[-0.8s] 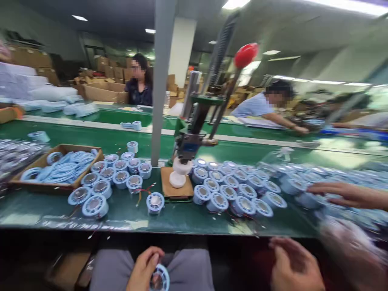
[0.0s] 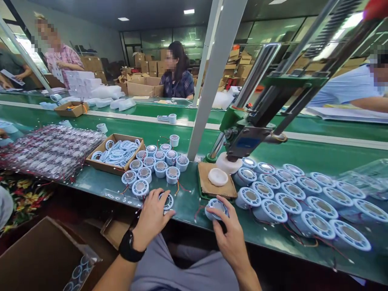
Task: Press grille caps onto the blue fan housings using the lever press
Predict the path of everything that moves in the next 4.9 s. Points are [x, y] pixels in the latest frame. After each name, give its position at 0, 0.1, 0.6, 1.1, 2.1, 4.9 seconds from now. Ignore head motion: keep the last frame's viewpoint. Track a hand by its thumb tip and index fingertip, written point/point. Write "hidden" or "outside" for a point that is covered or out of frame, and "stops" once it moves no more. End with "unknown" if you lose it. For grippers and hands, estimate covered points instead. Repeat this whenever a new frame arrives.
blue fan housing: [216, 210] [220, 212] [205, 214] [205, 209] [211, 166] [239, 180]
blue grille cap: [166, 201] [167, 203] [204, 211] [204, 207] [210, 164] [238, 178]
left hand: [169, 208]/[170, 192] [170, 207]/[171, 193] [201, 221]/[212, 196] [200, 218]/[211, 192] [220, 175]/[216, 159] unknown
right hand: [215, 217]/[206, 210] [218, 218]/[213, 215] [203, 220]/[206, 195] [205, 218]/[210, 191] outside/[327, 5] [227, 181]/[241, 169]

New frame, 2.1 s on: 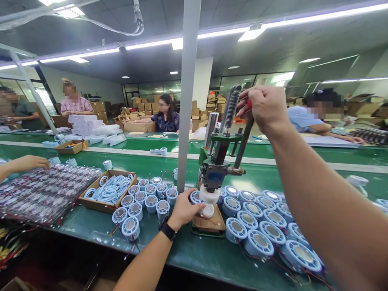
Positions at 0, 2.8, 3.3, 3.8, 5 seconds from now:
blue fan housing: [196, 198] [219, 211] hidden hidden [315, 227]
blue grille cap: [196, 196] [218, 208] hidden hidden [319, 224]
blue fan housing: [176, 174] hidden [186, 226] [185, 222] [209, 246]
right hand: [253, 89]/[239, 98] [211, 213]/[220, 200] unknown

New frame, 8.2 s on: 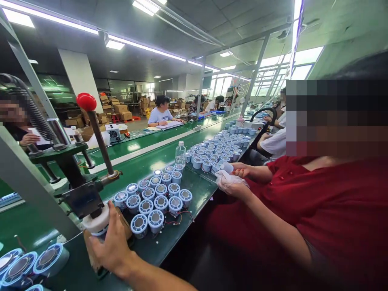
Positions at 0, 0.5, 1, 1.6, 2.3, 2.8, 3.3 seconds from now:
blue fan housing: [101, 230] [167, 224] [187, 190] [187, 190] hidden hidden hidden
blue grille cap: [100, 227] [168, 223] [188, 186] [188, 186] hidden hidden hidden
blue fan housing: [52, 260] [52, 260] [52, 260] outside outside stops
right hand: [87, 245]/[107, 202] [161, 231]/[169, 208] [183, 187]/[185, 179] outside outside outside/[92, 286] outside/[104, 264]

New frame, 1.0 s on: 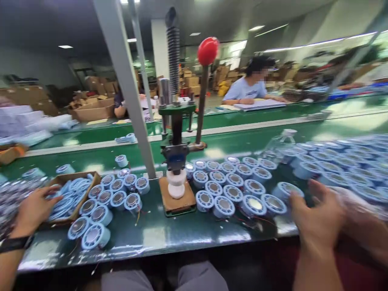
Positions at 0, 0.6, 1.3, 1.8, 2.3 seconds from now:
blue fan housing: [133, 203] [143, 213] [169, 229] [169, 231] [169, 234]
blue grille cap: hidden [112, 230] [142, 233] [146, 221] [166, 226]
left hand: [67, 182]/[61, 190] [94, 214]/[97, 209] [141, 245]/[144, 217] [148, 231]/[144, 206] [167, 234]/[162, 209]
right hand: [281, 188]/[289, 179] [141, 220]/[132, 209] [167, 235]/[162, 222] [168, 235]/[167, 216] [170, 233]/[176, 209]

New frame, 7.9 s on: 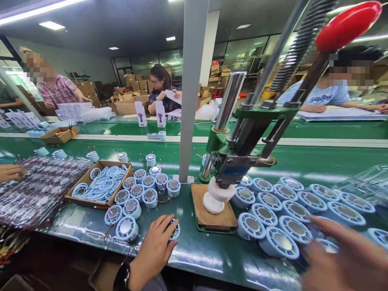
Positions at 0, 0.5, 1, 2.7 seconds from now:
blue grille cap: [173, 230] [171, 232] [171, 232] [194, 204]
left hand: [170, 240]/[178, 221] [169, 244]/[175, 215] [171, 246]/[177, 219] [202, 219]/[199, 197]

